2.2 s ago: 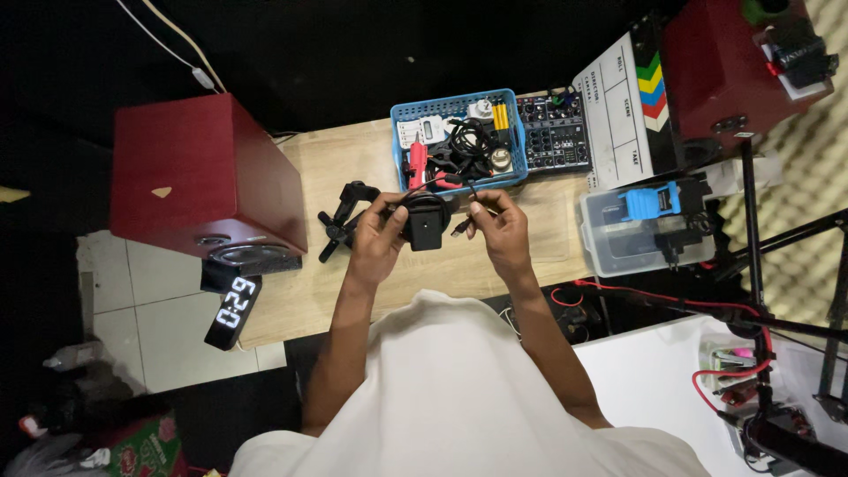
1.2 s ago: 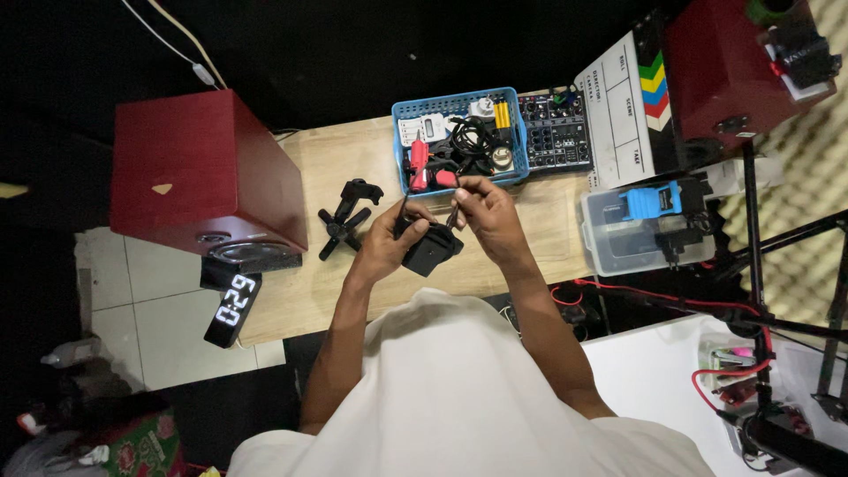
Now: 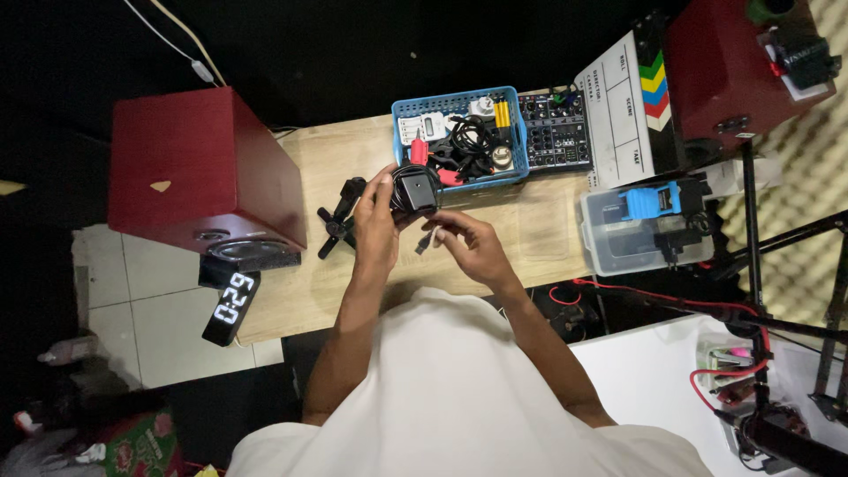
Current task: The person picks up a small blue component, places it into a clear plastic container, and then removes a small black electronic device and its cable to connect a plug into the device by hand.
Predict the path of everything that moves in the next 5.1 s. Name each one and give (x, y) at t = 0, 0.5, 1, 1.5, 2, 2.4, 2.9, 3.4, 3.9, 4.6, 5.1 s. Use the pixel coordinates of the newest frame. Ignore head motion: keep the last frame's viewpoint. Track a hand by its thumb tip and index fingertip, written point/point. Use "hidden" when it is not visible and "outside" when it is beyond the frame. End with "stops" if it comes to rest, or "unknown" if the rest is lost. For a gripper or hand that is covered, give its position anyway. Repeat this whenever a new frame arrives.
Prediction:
black webcam with clip mount and USB cable: (415, 191) (425, 199) (424, 201) (422, 204) (428, 204) (425, 206) (422, 207) (424, 210) (423, 216) (427, 225) (431, 252)
left hand: (384, 178)/(397, 168) (399, 197)/(407, 182) (418, 204)/(412, 179) (434, 208)/(412, 171) (452, 225)/(419, 179) (455, 225)/(411, 183) (450, 223)/(409, 185) (455, 228)/(417, 186) (450, 230)/(419, 193) (445, 226)/(421, 209) (435, 239)/(423, 236)
right hand: (439, 234)/(430, 215) (431, 230)/(431, 220) (444, 225)/(447, 216) (460, 215)/(457, 213) (462, 212)/(466, 209) (458, 213)/(465, 191) (448, 208)/(451, 189) (449, 212)/(448, 194) (449, 216)/(446, 180) (443, 233)/(439, 210) (443, 251)/(437, 238)

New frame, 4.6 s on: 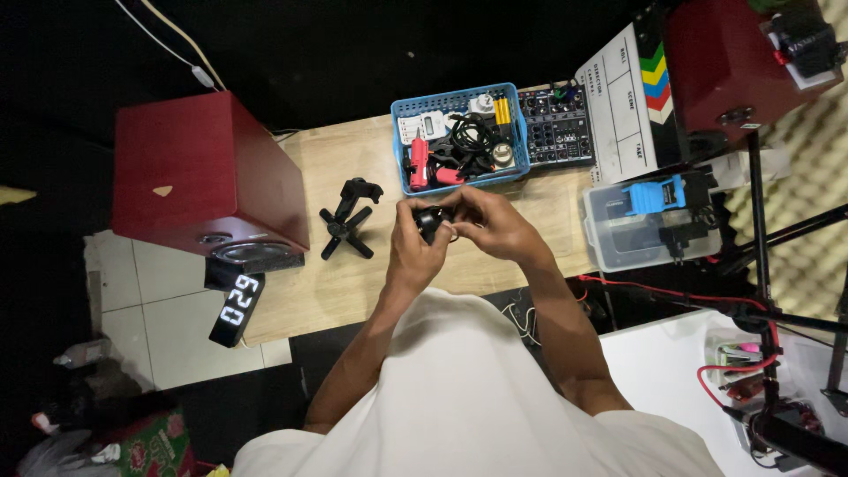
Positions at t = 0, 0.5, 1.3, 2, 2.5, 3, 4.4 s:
black webcam with clip mount and USB cable: (431, 221) (437, 249) (435, 279) (435, 283) (439, 288) (440, 285) (435, 278)
left hand: (449, 222)/(424, 205) (440, 237)/(428, 233) (427, 264)/(424, 265) (433, 271)/(425, 266) (432, 277)/(425, 277) (434, 271)/(426, 265) (419, 258)/(417, 267)
right hand: (447, 230)/(442, 207) (448, 248)/(443, 235) (450, 269)/(437, 261) (445, 276)/(439, 267) (443, 280)/(433, 268) (440, 272)/(438, 263) (438, 267)/(439, 263)

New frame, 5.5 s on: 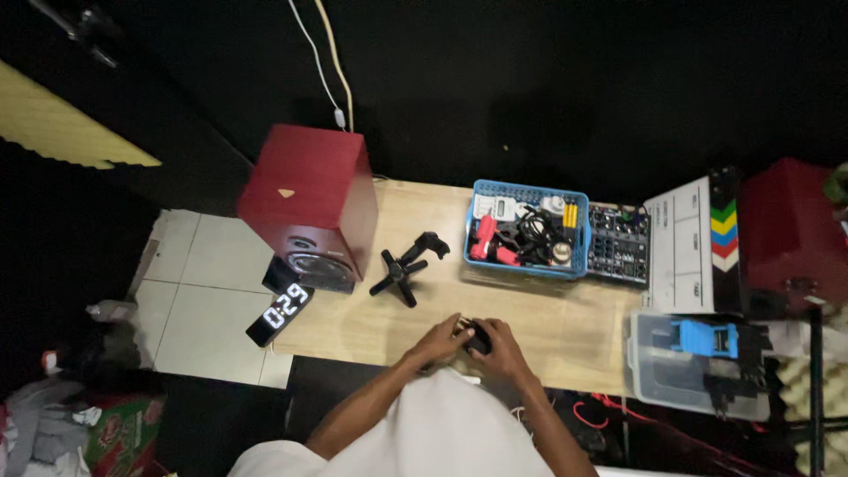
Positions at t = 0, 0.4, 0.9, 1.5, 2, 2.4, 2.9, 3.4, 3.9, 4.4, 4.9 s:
black webcam with clip mount and USB cable: (476, 338) (474, 325) (472, 319) (507, 306) (525, 299) (532, 302) (535, 309) (535, 308) (545, 306) (547, 306) (538, 316)
left hand: (474, 331)/(463, 317) (461, 331)/(454, 314) (466, 336)/(466, 304) (497, 334)/(499, 288) (527, 333)/(529, 288) (526, 326)/(530, 282) (521, 328)/(531, 296) (517, 325)/(527, 293) (510, 317)/(520, 284) (512, 315)/(515, 276) (505, 312)/(501, 297)
right hand: (473, 352)/(477, 319) (470, 334)/(481, 307) (475, 323)/(480, 304) (524, 309)/(505, 304) (545, 319)/(518, 297) (539, 318)/(525, 292) (541, 325)/(528, 304) (540, 322)/(527, 303) (565, 323)/(545, 294) (544, 330)/(556, 293) (533, 347)/(545, 299)

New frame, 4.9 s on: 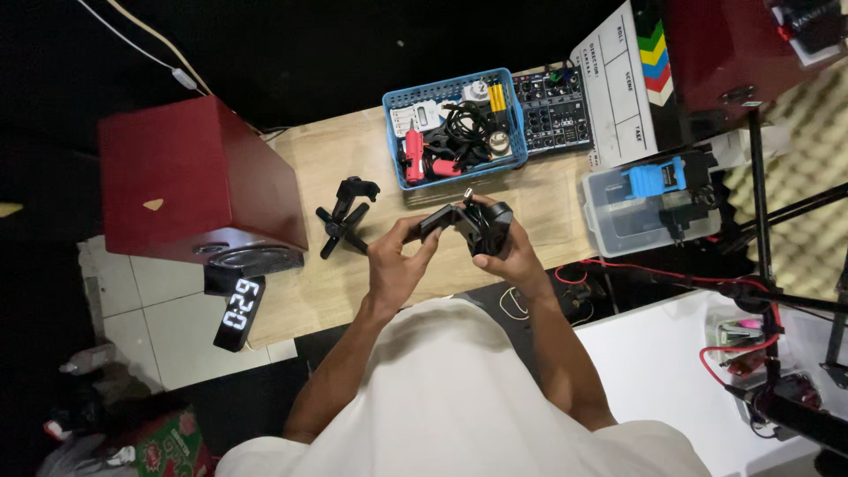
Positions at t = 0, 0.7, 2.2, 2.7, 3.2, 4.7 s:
black webcam with clip mount and USB cable: (474, 225) (481, 243) (310, 213) (152, 196) (42, 158) outside
left hand: (437, 233)/(428, 218) (440, 245)/(427, 230) (272, 237)/(240, 219) (90, 219)/(53, 190) outside outside
right hand: (476, 261)/(479, 203) (475, 284)/(471, 213) (330, 251)/(312, 185) (200, 228)/(176, 159) (111, 197)/(89, 107) outside

